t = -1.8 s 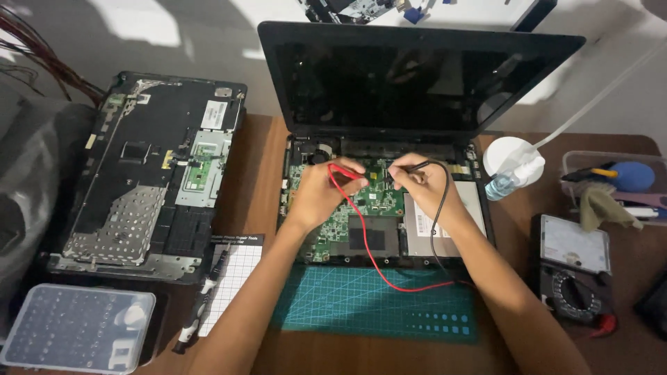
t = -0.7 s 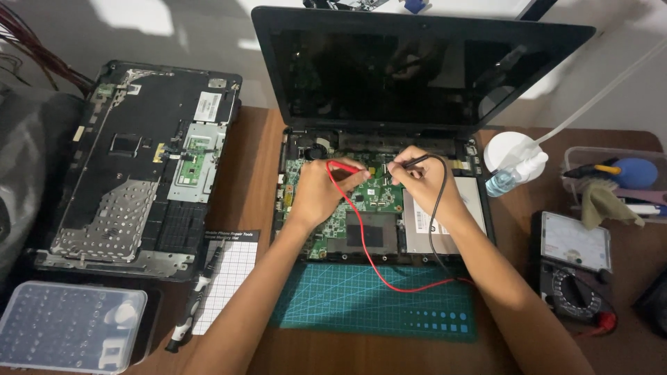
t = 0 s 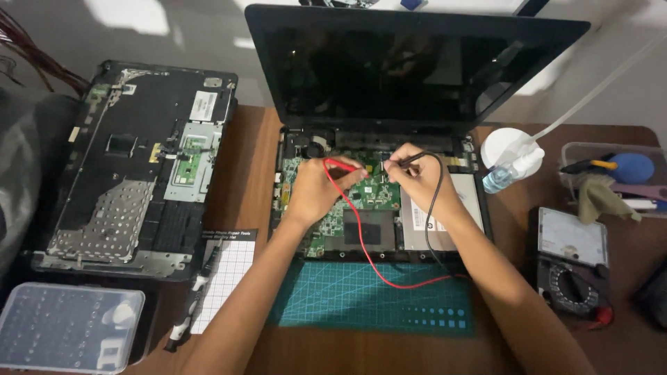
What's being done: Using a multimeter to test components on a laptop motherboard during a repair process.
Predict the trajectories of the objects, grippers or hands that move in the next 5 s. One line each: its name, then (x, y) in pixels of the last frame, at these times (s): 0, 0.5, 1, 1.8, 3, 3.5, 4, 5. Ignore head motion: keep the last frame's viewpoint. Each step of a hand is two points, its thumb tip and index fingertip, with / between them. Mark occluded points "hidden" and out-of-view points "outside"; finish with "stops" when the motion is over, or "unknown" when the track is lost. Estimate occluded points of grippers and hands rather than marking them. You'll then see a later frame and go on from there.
red multimeter probe: (345, 167) (345, 166) (346, 166) (354, 155) (361, 159) stops
black multimeter probe: (409, 160) (408, 160) (408, 162) (431, 151) (424, 152) stops
left hand: (367, 170)/(365, 168) (367, 172)/(366, 168) (368, 170)/(367, 167) (372, 162)/(372, 159) (381, 166)/(383, 160) stops
right hand: (388, 168)/(387, 168) (388, 166)/(386, 169) (386, 169)/(387, 170) (407, 154)/(406, 160) stops

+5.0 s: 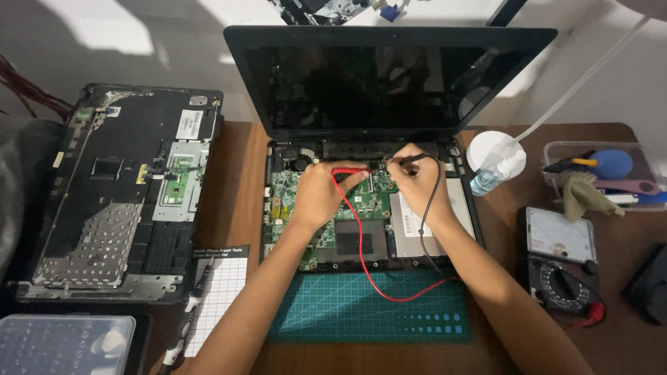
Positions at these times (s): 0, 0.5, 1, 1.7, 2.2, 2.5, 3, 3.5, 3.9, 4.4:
red multimeter probe: (349, 171) (349, 172) (349, 168) (350, 172) (351, 173) (352, 174) (354, 174) (360, 178) stops

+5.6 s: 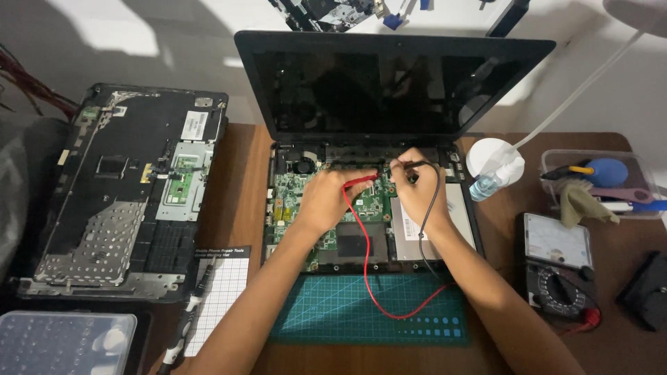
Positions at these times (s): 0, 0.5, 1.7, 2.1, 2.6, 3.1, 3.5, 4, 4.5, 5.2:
red multimeter probe: (362, 180) (362, 179) (361, 179) (362, 178) (360, 179) (360, 179) (358, 177) (311, 177) stops
black multimeter probe: (413, 165) (413, 163) (410, 165) (410, 164) (409, 165) (409, 164) (409, 162) (381, 174) (372, 168) (360, 177)
left hand: (370, 182)/(381, 171) (371, 183)/(382, 172) (370, 181)/(379, 170) (370, 182)/(380, 171) (369, 181)/(381, 169) (370, 180)/(380, 171) (368, 179)/(378, 169) (328, 178)/(332, 166) (324, 180)/(328, 168) (328, 182)/(326, 173)
right hand: (394, 162)/(393, 170) (397, 162)/(394, 171) (393, 161)/(391, 170) (393, 161)/(392, 170) (394, 162)/(392, 170) (394, 160)/(392, 170) (393, 161)/(394, 170) (369, 176)/(359, 169) (360, 170)/(350, 162) (347, 181)/(341, 175)

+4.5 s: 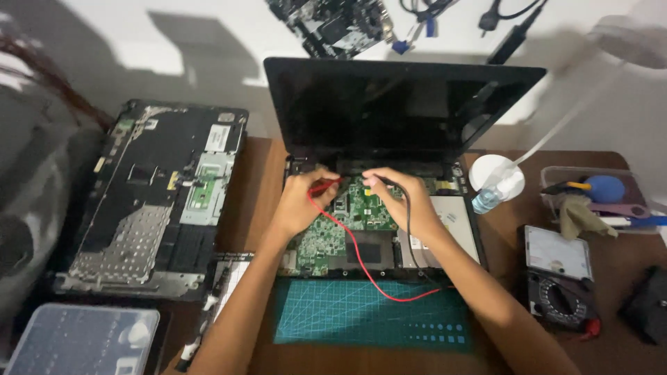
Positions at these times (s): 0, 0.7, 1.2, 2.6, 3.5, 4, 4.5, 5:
black multimeter probe: (381, 179) (370, 187) (372, 190) (373, 191) (377, 191) (372, 192) stops
right hand: (370, 180)/(361, 173) (358, 191)/(353, 185) (361, 190)/(358, 185) (362, 190)/(356, 184) (361, 186)/(357, 184) (360, 189)/(357, 185) (360, 188)/(353, 183) (358, 188)/(352, 182)

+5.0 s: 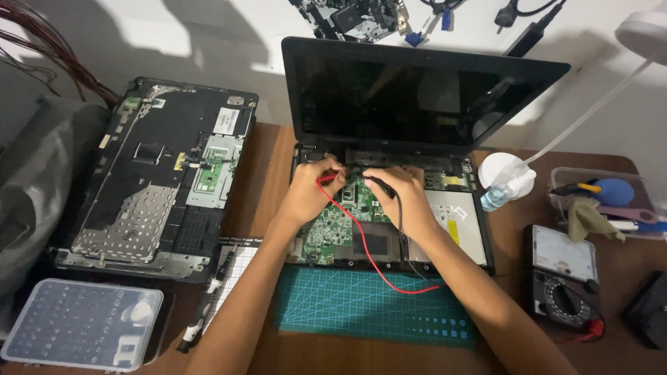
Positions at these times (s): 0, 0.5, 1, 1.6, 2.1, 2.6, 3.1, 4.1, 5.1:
red multimeter probe: (328, 178) (329, 178) (328, 178) (326, 173) (330, 175) (331, 174) (330, 174) (329, 176) (310, 173)
left hand: (350, 174)/(347, 172) (351, 176)/(347, 172) (349, 175)/(346, 173) (346, 168)/(346, 166) (352, 171)/(353, 170) (353, 170)/(355, 171) (351, 170)/(352, 173) (351, 171)/(351, 174) (333, 171)/(334, 164)

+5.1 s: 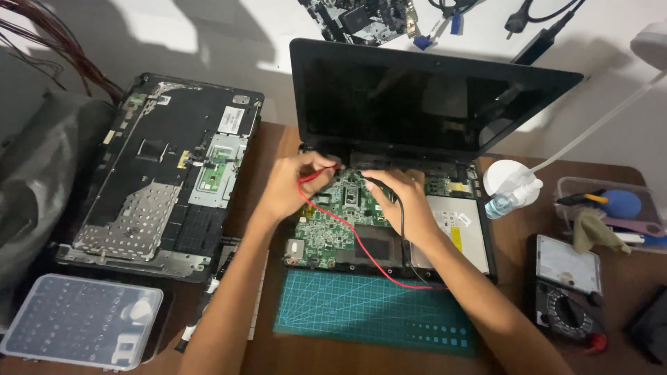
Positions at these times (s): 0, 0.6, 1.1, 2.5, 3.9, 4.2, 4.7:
black multimeter probe: (378, 183) (371, 184) (371, 186) (371, 186) (373, 194) stops
left hand: (337, 174)/(338, 167) (339, 181)/(338, 173) (340, 176)/(340, 171) (338, 181)/(336, 177) (340, 187)/(336, 180) (341, 190)/(337, 181) (344, 183)/(339, 178)

